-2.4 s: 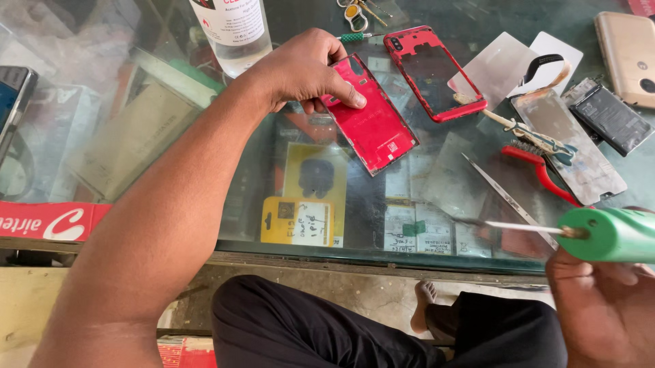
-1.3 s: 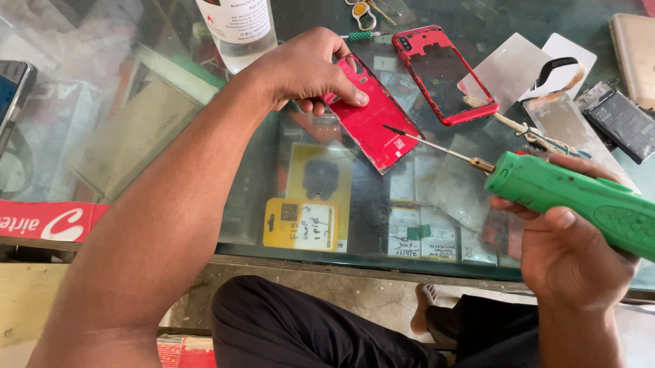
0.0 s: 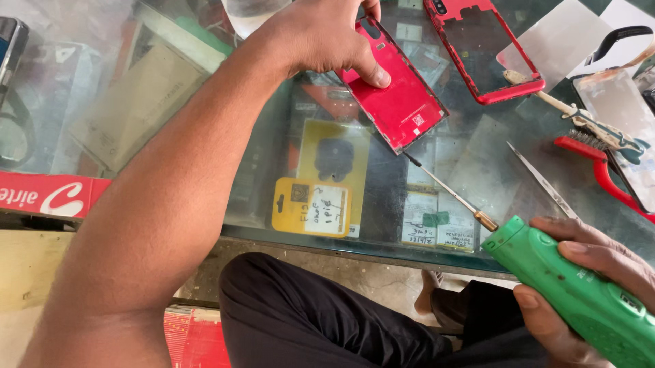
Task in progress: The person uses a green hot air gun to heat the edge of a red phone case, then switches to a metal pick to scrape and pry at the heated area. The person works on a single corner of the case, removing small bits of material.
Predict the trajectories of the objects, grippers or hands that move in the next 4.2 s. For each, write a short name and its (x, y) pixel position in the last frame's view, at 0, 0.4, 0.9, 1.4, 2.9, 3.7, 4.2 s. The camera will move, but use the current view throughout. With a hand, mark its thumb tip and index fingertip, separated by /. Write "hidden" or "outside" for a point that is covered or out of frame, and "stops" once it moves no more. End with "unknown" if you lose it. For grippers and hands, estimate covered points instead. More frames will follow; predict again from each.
green electric rotary tool with metal tip: (561, 283) (538, 291) (536, 282) (544, 291) (545, 268) (524, 269) (504, 268)
red phone back panel: (390, 87) (378, 89) (378, 80) (377, 88) (377, 79) (358, 86) (345, 87)
left hand: (378, 85)/(368, 22) (365, 79)/(354, 16) (364, 81)/(350, 20) (364, 91)/(350, 28) (367, 81)/(349, 24) (347, 90)/(331, 32) (333, 90)/(317, 43)
right hand: (519, 283)/(574, 258) (489, 264)/(539, 247) (487, 266)/(535, 247) (502, 286)/(549, 263) (504, 258)/(550, 236) (492, 263)/(532, 245) (475, 266)/(514, 240)

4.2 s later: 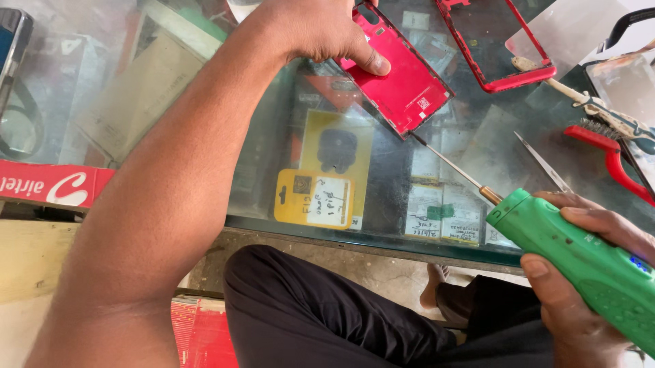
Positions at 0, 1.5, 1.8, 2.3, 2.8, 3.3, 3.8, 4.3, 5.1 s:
green electric rotary tool with metal tip: (565, 254) (570, 239) (575, 235) (574, 229) (574, 228) (573, 214) (567, 203) (566, 200) (565, 195)
red phone back panel: (392, 72) (390, 63) (392, 62) (391, 57) (390, 56) (390, 49) (388, 43) stops
left hand: (381, 74)/(364, 27) (381, 65)/(372, 8) (383, 65)/(371, 15) (380, 58)/(369, 14) (383, 60)/(369, 14) (381, 51)/(364, 19) (380, 45)/(365, 9) (379, 41)/(361, 8) (378, 40)/(360, 13)
right hand: (533, 251)/(577, 225) (535, 236)/(579, 216) (541, 236)/(585, 211) (540, 227)/(583, 205) (540, 227)/(584, 202) (538, 215)/(585, 190) (534, 205)/(579, 178) (533, 201)/(576, 175) (532, 201)/(575, 172)

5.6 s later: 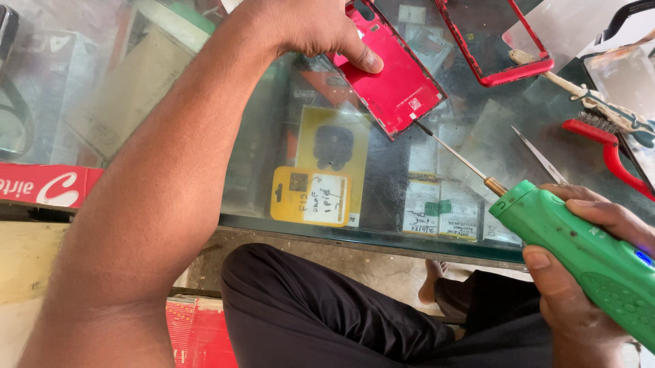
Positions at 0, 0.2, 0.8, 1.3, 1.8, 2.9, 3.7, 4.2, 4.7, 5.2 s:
green electric rotary tool with metal tip: (567, 245) (566, 244) (566, 247) (566, 246) (564, 245) (564, 237) (556, 237) (555, 235) (548, 240) (549, 242)
left hand: (376, 72)/(360, 41) (376, 71)/(359, 40) (373, 73)/(354, 42) (373, 73)/(355, 43) (372, 71)/(355, 43) (369, 69)/(350, 39) (368, 69)/(352, 39) (364, 67)/(343, 38) stops
right hand: (533, 244)/(577, 220) (531, 245)/(578, 218) (532, 249)/(579, 222) (529, 247)/(578, 221) (528, 247)/(575, 221) (526, 235)/(573, 212) (521, 237)/(566, 212) (519, 238)/(563, 213) (514, 240)/(558, 216) (515, 242)/(560, 216)

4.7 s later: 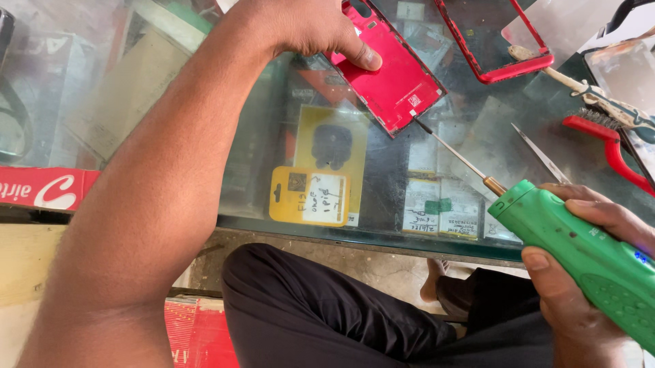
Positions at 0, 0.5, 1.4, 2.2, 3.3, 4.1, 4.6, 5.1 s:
green electric rotary tool with metal tip: (567, 245) (569, 247) (573, 246) (567, 243) (563, 257) stops
red phone back panel: (384, 65) (386, 67) (385, 69) (381, 70) (379, 76) stops
left hand: (375, 67)/(354, 37) (377, 66)/(354, 34) (376, 67)/(355, 39) (371, 71)/(349, 43) (370, 78)/(345, 50) (368, 79)/(344, 54) stops
right hand: (532, 245)/(578, 220) (533, 247)/(580, 220) (538, 248)/(582, 223) (527, 245)/(576, 221) (525, 255)/(572, 231) stops

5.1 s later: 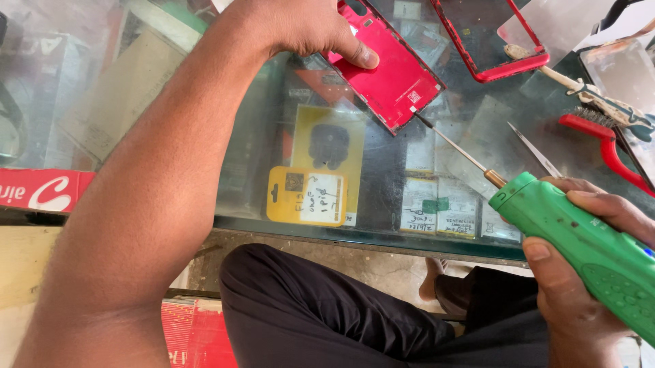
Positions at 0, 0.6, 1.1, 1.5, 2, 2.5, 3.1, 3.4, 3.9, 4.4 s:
green electric rotary tool with metal tip: (568, 236) (569, 237) (567, 238) (564, 239) (562, 247) (561, 248) (564, 246) stops
left hand: (371, 67)/(347, 38) (371, 65)/(349, 37) (371, 67)/(350, 40) (369, 64)/(350, 42) (364, 66)/(346, 48) (365, 70)/(344, 49) (366, 70)/(346, 50) (366, 70)/(344, 50) (370, 68)/(352, 50) (368, 71)/(346, 50)
right hand: (530, 235)/(577, 209) (531, 235)/(581, 210) (530, 235)/(577, 212) (528, 236)/(575, 213) (520, 240)/(574, 218) (518, 243)/(572, 220) (522, 241)/(576, 222) stops

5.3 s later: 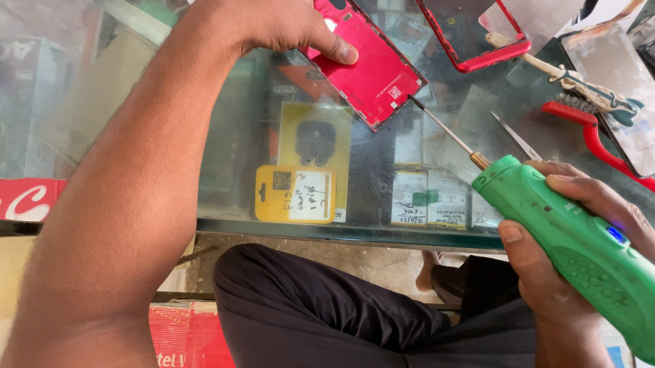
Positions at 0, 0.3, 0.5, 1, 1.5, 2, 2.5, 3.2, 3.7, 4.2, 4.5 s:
green electric rotary tool with metal tip: (547, 221) (548, 221) (548, 222) (552, 219) (553, 216) (555, 218) (555, 223) (561, 226) (565, 226) (568, 227) (568, 231)
left hand: (349, 59)/(324, 38) (348, 60)/(324, 40) (349, 60)/(326, 40) (349, 61)/(325, 41) (351, 63)/(325, 42) (352, 61)/(325, 42) (351, 63)/(328, 45) (352, 61)/(332, 45) (354, 60)/(331, 45) (356, 59)/(337, 42) (357, 60)/(337, 46)
right hand: (507, 212)/(559, 186) (510, 220)/(555, 186) (504, 212)/(555, 185) (513, 217)/(567, 192) (516, 214)/(566, 189) (517, 215)/(569, 188) (514, 223)/(568, 196) (522, 227)/(574, 201) (527, 224)/(578, 199) (527, 229)/(578, 202) (530, 232)/(584, 199)

